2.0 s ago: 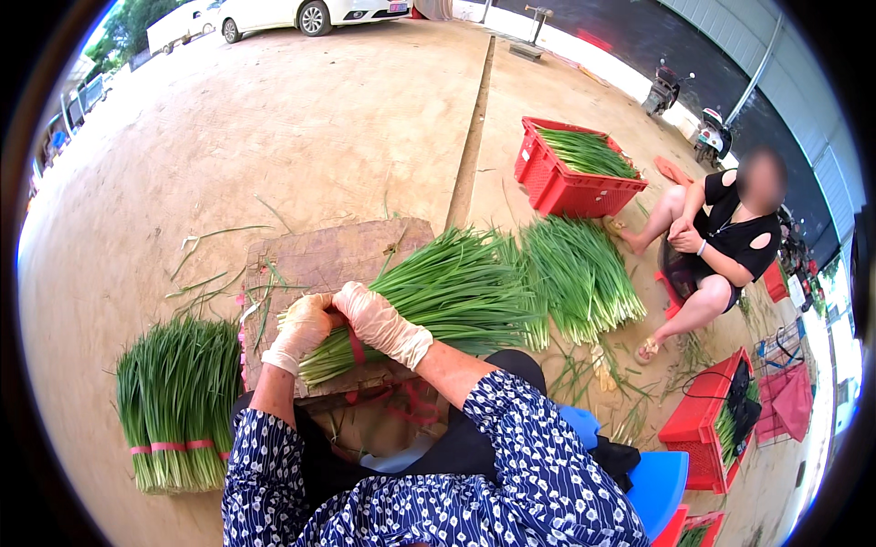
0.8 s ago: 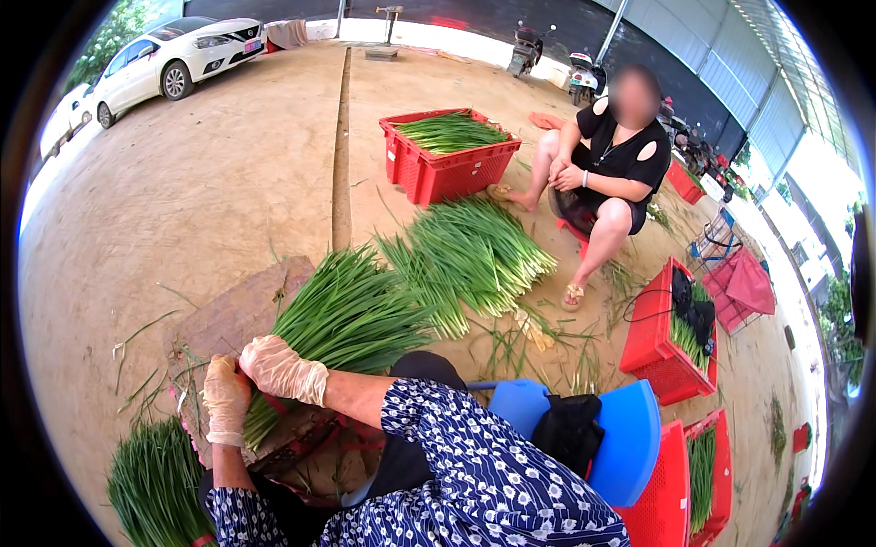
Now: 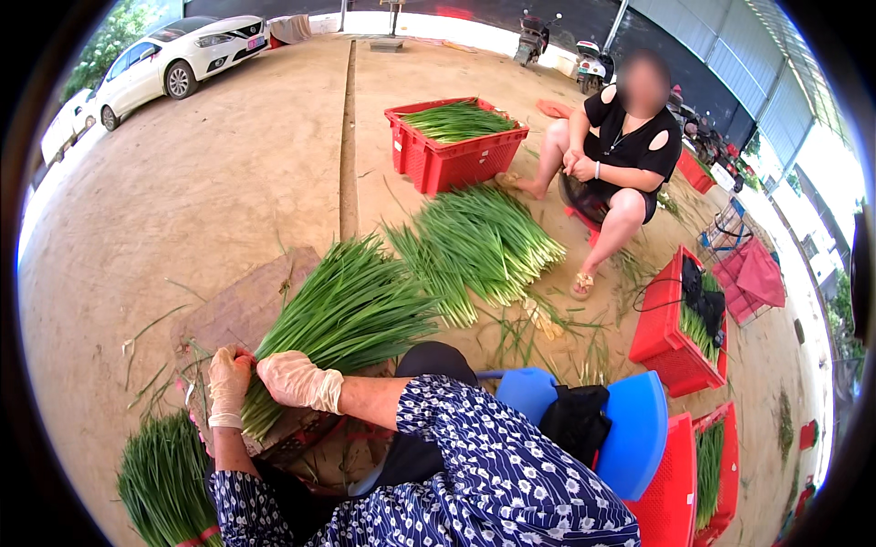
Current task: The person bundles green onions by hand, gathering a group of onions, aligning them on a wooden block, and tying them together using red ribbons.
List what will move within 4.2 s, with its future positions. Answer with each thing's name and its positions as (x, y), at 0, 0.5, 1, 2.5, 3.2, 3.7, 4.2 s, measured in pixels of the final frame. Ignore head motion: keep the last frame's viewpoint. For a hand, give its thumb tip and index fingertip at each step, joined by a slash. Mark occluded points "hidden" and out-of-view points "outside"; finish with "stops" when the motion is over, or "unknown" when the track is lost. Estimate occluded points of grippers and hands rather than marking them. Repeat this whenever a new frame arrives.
large green onion bundle with red ribbon: (326, 323) (327, 323) (317, 334) (240, 276) (244, 328) (292, 322) (310, 321)
left hand: (249, 357)/(245, 360) (258, 357)/(249, 360) (261, 348)/(252, 353) (265, 340)/(229, 304) (243, 347)/(242, 363) (282, 335)/(296, 349) (308, 369)/(301, 361)
right hand: (272, 380)/(274, 377) (274, 379)/(283, 379) (277, 385)/(283, 384) (257, 338)/(255, 290) (263, 342)/(264, 350) (309, 322)/(327, 314) (322, 326)/(339, 306)

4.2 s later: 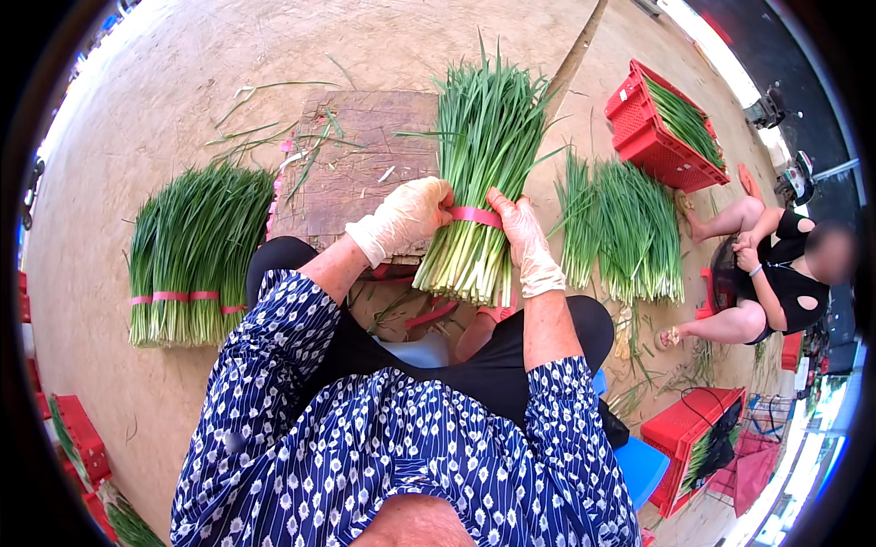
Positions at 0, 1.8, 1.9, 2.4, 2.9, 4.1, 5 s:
left hand: (447, 218)/(444, 206) (450, 281)/(443, 286) (434, 296)/(425, 305) (419, 146)/(418, 156) (464, 175)/(447, 163) (431, 177)/(402, 183) (360, 95)/(303, 68)
right hand: (491, 192)/(510, 185) (472, 216)/(519, 193) (474, 218)/(516, 196) (494, 214)/(520, 194) (461, 211)/(495, 182) (474, 205)/(525, 185) (485, 200)/(521, 182)

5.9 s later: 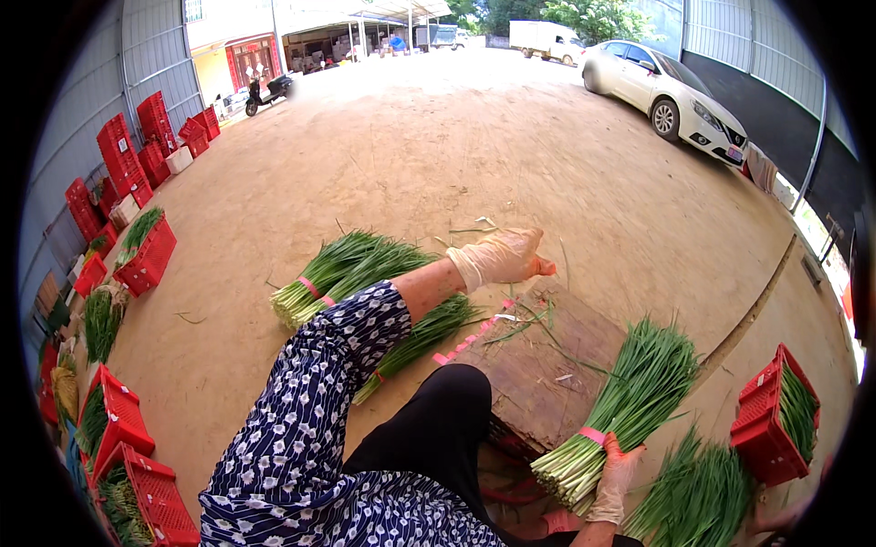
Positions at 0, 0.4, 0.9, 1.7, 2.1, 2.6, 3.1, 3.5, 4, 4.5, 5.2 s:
large green onion bundle with red ribbon: (626, 406) (623, 405) (623, 407) (608, 410) (604, 408) (610, 409) (612, 412) (608, 414) (610, 414) (604, 387) (595, 396)
left hand: (550, 270)/(531, 233) (594, 426)/(562, 411) (606, 423)/(583, 431) (586, 320)/(575, 281) (395, 35)/(348, 20) (460, 128)/(431, 100) (524, 423)/(526, 398) (561, 432)/(542, 417) (600, 424)/(574, 430) (597, 411)/(602, 398) (599, 407)/(600, 390)
right hand: (609, 431)/(646, 439) (621, 435)/(641, 438) (615, 435)/(612, 437) (591, 437)/(598, 431) (588, 433)/(594, 428) (600, 426)/(598, 426) (609, 423)/(614, 418) (614, 426)/(608, 422) (610, 430)/(601, 425) (588, 421)/(600, 407) (593, 410)/(602, 398)

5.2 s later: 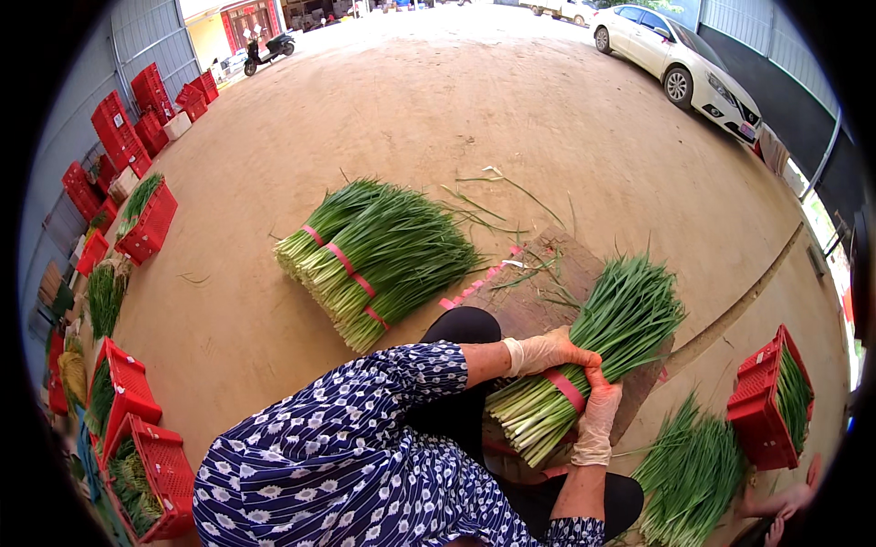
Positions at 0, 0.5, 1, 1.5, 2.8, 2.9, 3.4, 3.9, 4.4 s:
large green onion bundle with red ribbon: (600, 350) (529, 156) (366, 166) (359, 212) (349, 219) stops
wooden board: (547, 308) (547, 308) (547, 308) (547, 308) (577, 339) (576, 343) (584, 341) (593, 345) (580, 338)
left hand: (603, 361)/(605, 344) (549, 187)/(530, 145) (355, 183)/(349, 146) (346, 238)/(327, 207) (495, 298)/(486, 295) (491, 296)/(482, 293) (505, 297)/(489, 287) (588, 357)/(598, 331) (544, 446)/(538, 444)
right hand: (597, 365)/(607, 353) (639, 349)/(621, 327) (596, 365)/(590, 355) (559, 366)/(560, 358) (636, 445)/(661, 432) (618, 441)/(642, 427) (586, 424)/(601, 420) (639, 389)/(685, 381) (596, 384)/(607, 363)

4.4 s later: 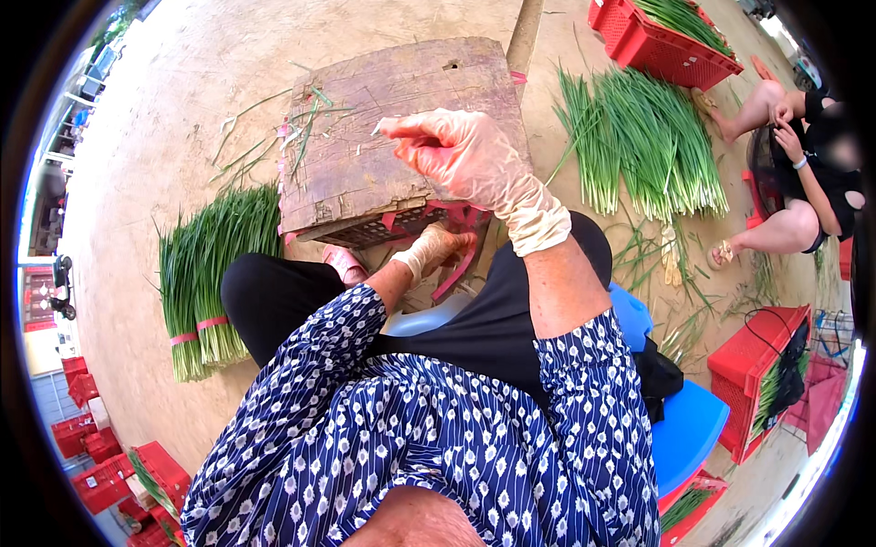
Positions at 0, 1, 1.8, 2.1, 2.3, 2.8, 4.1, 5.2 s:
red ribbon: (463, 267) (418, 228) (368, 122) (386, 125) (391, 128) (397, 133) (410, 131) (410, 131)
handful of green onions: (591, 148) (591, 148) (591, 148) (591, 148) (591, 148) (591, 148) (593, 131) (660, 146)
left hand: (474, 237)/(470, 240) (412, 193)/(419, 197) (272, 139)/(279, 150) (302, 146)/(302, 162) (297, 152)/(295, 165) (330, 135)/(318, 107) (426, 149)/(437, 117) (605, 177)/(604, 183)
right hand: (403, 156)/(389, 129) (420, 185)/(426, 195) (516, 112)/(507, 122) (523, 107)/(523, 114) (519, 110)/(516, 108) (501, 119)/(503, 113) (579, 196)/(607, 194) (565, 208)/(606, 180)

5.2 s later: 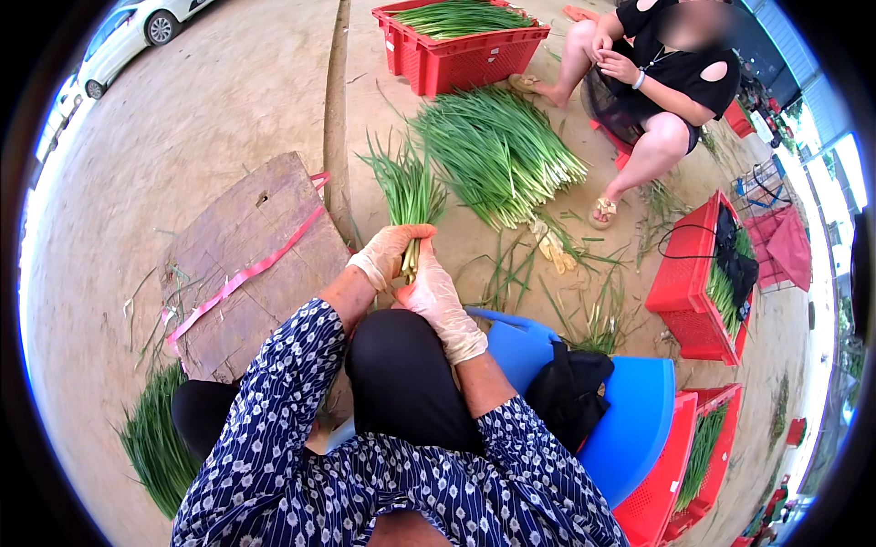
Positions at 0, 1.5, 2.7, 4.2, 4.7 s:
handful of green onions: (411, 202) (380, 189) (367, 144) (396, 148) (413, 142)
handful of green onions: hidden hidden (464, 179) (453, 175) (437, 178)
left hand: (430, 228)/(431, 234) (377, 202)/(381, 205) (359, 207)/(353, 198) (376, 213)/(368, 206) (374, 204)/(368, 199)
right hand: (401, 279)/(428, 233) (381, 267)/(371, 272) (482, 217)/(486, 216) (463, 216)/(491, 199) (423, 211)/(411, 203)

